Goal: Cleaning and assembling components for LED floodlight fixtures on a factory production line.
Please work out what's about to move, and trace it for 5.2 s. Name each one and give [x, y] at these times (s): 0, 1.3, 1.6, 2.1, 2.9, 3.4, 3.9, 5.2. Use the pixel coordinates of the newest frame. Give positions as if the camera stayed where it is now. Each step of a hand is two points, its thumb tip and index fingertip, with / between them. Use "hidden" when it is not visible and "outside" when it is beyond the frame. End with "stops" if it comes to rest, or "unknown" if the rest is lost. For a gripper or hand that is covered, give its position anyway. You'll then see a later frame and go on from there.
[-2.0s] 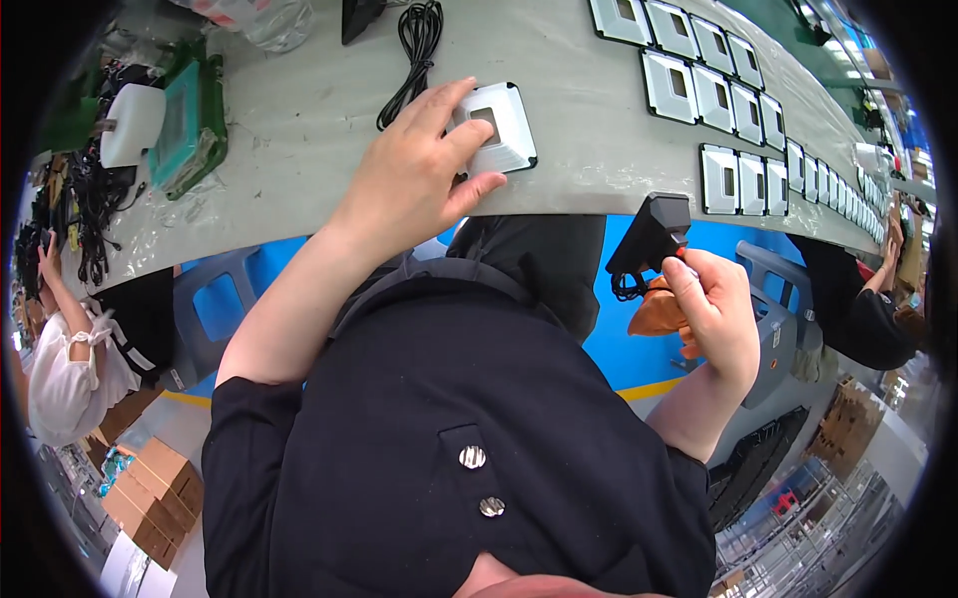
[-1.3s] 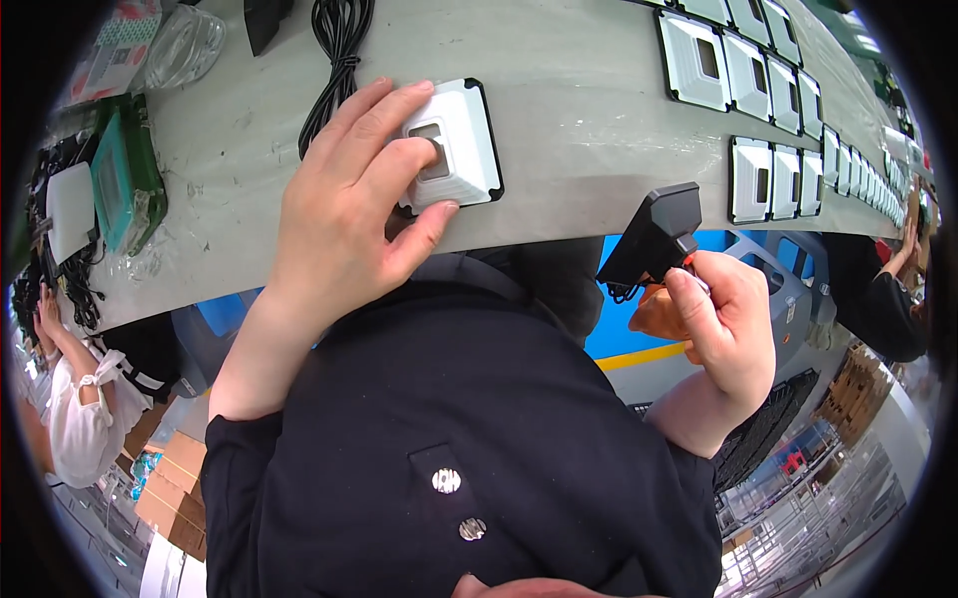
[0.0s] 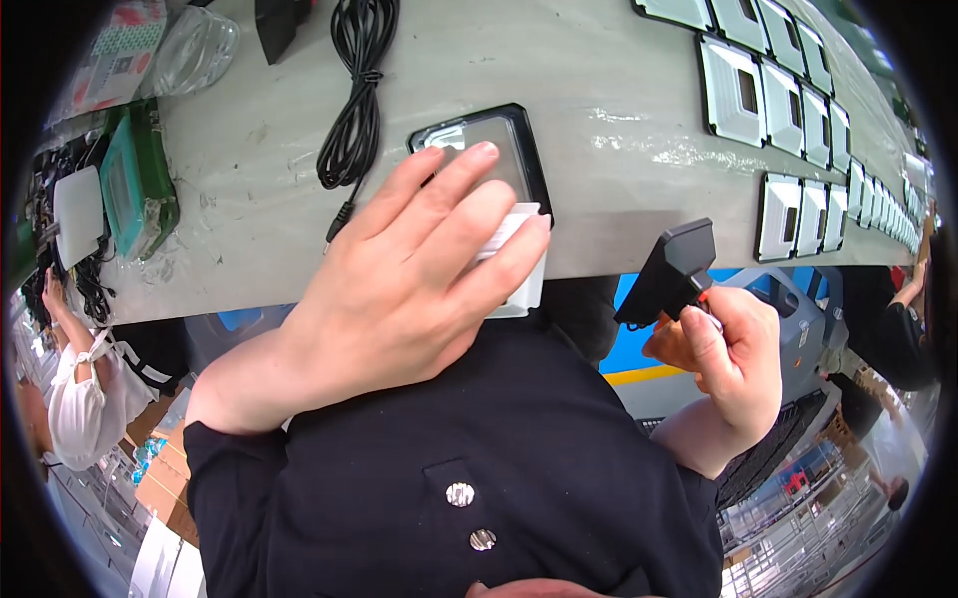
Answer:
black floodlight housing with cable: [669, 272] [640, 252] [476, 195] [468, 179] [476, 178] [465, 169] [216, 267] [151, 180]
white square reflector: [512, 257] [486, 159] [486, 159] hidden hidden hidden hidden hidden
orange cloth: [669, 344] hidden [606, 342] [590, 318] [661, 308] [577, 397] [467, 487] hidden
left hand: [455, 290]/[544, 230] [456, 248]/[435, 107] [463, 237]/[378, 89] [463, 241]/[392, 97] [451, 230]/[434, 132] [471, 230]/[451, 141] [262, 316]/[150, 231] [159, 206]/[104, 151]
right hand: [688, 313]/[697, 337] [660, 307]/[703, 335] [519, 207]/[594, 267] [477, 164]/[564, 204] [617, 233]/[658, 200] [513, 217]/[487, 138] [365, 420]/[344, 356] unknown

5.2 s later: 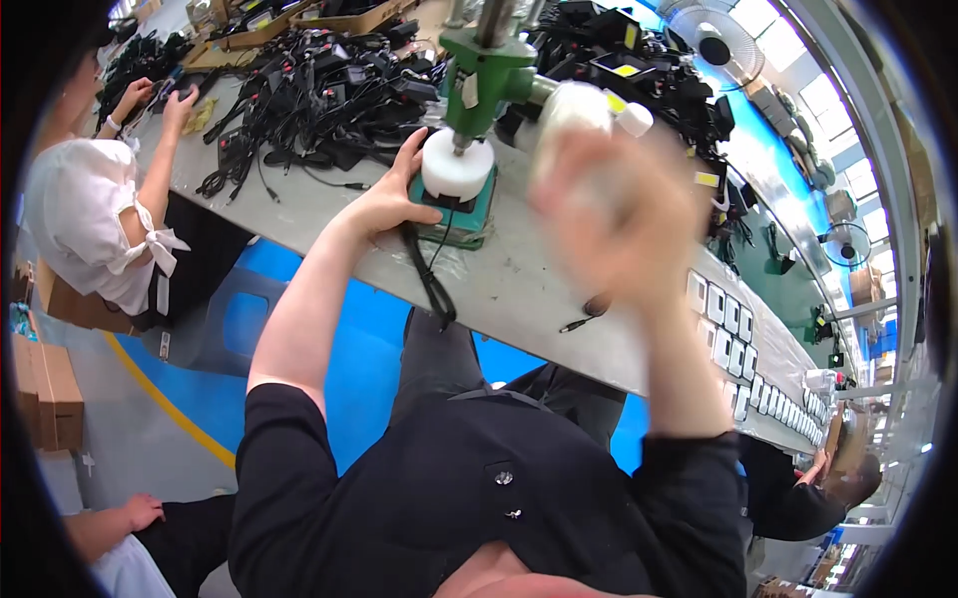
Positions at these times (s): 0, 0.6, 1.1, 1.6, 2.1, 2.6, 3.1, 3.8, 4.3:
black floodlight housing with cable: [446, 196] [435, 214] [259, 18] hidden hidden hidden hidden hidden hidden
black floodlight housing with cable: [610, 225] [610, 225] [610, 225] [610, 225] [643, 243] [653, 255] [702, 369] [722, 403] [731, 399]
orange cloth: hidden [528, 315] [633, 423] [690, 400] [707, 402] [701, 406] [710, 350] [716, 398] [718, 434]
plastic-wrapped press lever: [572, 132] [603, 14] stops
left hand: [439, 216]/[428, 127] [419, 245]/[421, 154] [267, 33]/[227, 15] [592, 257]/[620, 216] [622, 259]/[634, 236] [637, 284]/[663, 234] [680, 372]/[741, 327] [686, 397]/[776, 359] [686, 412]/[777, 349]
right hand: [578, 136]/[591, 118] [520, 220]/[527, 192] [641, 379]/[630, 366] [699, 396]/[707, 377] [727, 401]/[734, 381] [720, 393]/[726, 377] [700, 364]/[713, 358] [708, 394]/[728, 390] [709, 432]/[737, 425]

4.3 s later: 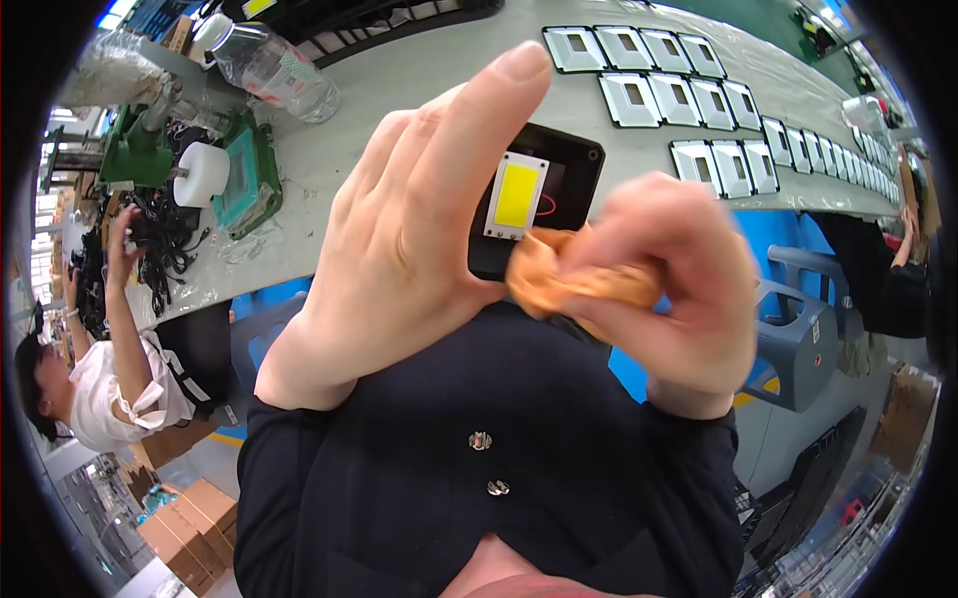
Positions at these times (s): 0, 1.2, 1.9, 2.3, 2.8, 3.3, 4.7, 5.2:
black floodlight housing with cable: [536, 197] [646, 245] [649, 225] [437, 181] [399, 186] [406, 190] [253, 176] [241, 184]
white reflector in black frame: [573, 49] [573, 49] [476, 136] [402, 185] [388, 197] hidden hidden hidden
orange cloth: [569, 278] [624, 302] [642, 284] [506, 209] hidden hidden [256, 205] [224, 191]
plastic-wrapped press lever: [112, 72] [112, 72] [112, 72] [112, 72] [112, 72] [112, 72] [112, 72] [149, 149]
left hand: [537, 244]/[505, 23] [571, 209]/[587, 32] [472, 172]/[454, 85] [398, 223]/[354, 133] [404, 223]/[351, 134] [413, 220]/[396, 165] [251, 203]/[216, 158] [235, 188]/[250, 154]
right hand: [565, 275]/[603, 245] [654, 219]/[624, 202] [673, 202]/[679, 201] [454, 157]/[446, 145] [418, 169]/[407, 166] [430, 197]/[408, 157] [208, 131]/[209, 75] [135, 276]/[129, 243]

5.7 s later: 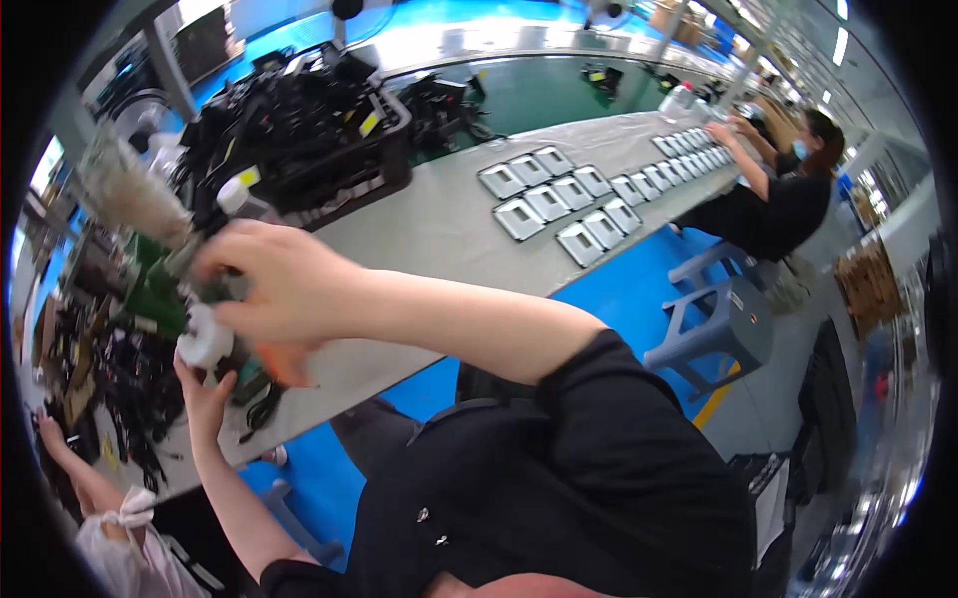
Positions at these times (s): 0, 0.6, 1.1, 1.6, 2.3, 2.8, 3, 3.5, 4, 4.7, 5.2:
black floodlight housing with cable: [219, 368] [227, 400] hidden hidden hidden hidden hidden hidden hidden hidden hidden
black floodlight housing with cable: hidden hidden hidden hidden [371, 260] [361, 294] [371, 307] [375, 315] [377, 322] [422, 310] [453, 296]
orange cloth: [284, 360] [526, 352] [422, 217] [318, 95] [422, 298] [404, 271] [381, 285] [390, 293] [405, 334] [429, 285] [564, 290]
left hand: [229, 373]/[185, 337] [238, 433]/[181, 386] [95, 387]/[71, 394] [208, 462]/[194, 450] [394, 297]/[336, 229] [405, 337]/[348, 259] [420, 349]/[342, 266] [427, 358]/[330, 279] [439, 366]/[340, 289] [465, 348]/[366, 257] [500, 353]/[403, 247]
right hand: [225, 309]/[212, 265] [492, 318]/[485, 318] [366, 170]/[354, 143] [290, 37]/[293, 38] [353, 261]/[342, 247] [395, 240]/[381, 194] [386, 299]/[370, 275] [415, 315]/[378, 303] [436, 340]/[401, 331] [468, 299]/[436, 288] [563, 265]/[554, 249]

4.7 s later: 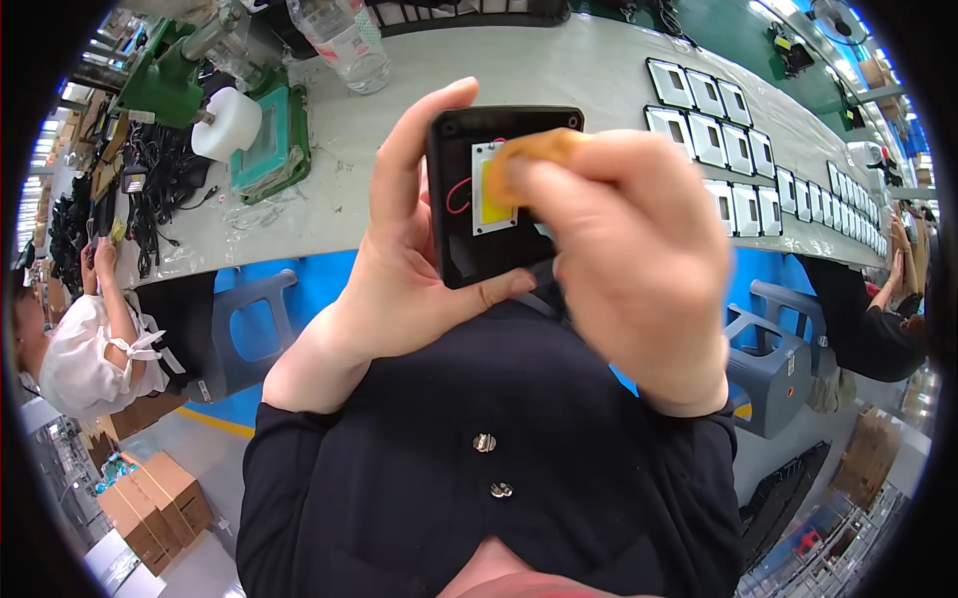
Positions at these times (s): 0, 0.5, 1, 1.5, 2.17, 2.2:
black floodlight housing with cable: [498, 191] [555, 196] [641, 209] [726, 281] [504, 148] [492, 151]
white reflector in black frame: [668, 129] [668, 129] [668, 129] [667, 136] [450, 168] [446, 169]
orange cloth: [527, 161] [695, 276] [655, 333] [681, 337] [654, 126] [632, 114]
left hand: [531, 273]/[446, 76] [574, 313]/[514, 86] [653, 311]/[637, 104] [657, 166]/[657, 89] [446, 205]/[406, 122] [446, 206]/[406, 122]
right hand: [574, 211]/[536, 174] [713, 243]/[717, 217] [633, 246]/[641, 171] [704, 300]/[689, 293] [546, 135]/[547, 134] [535, 135]/[536, 135]

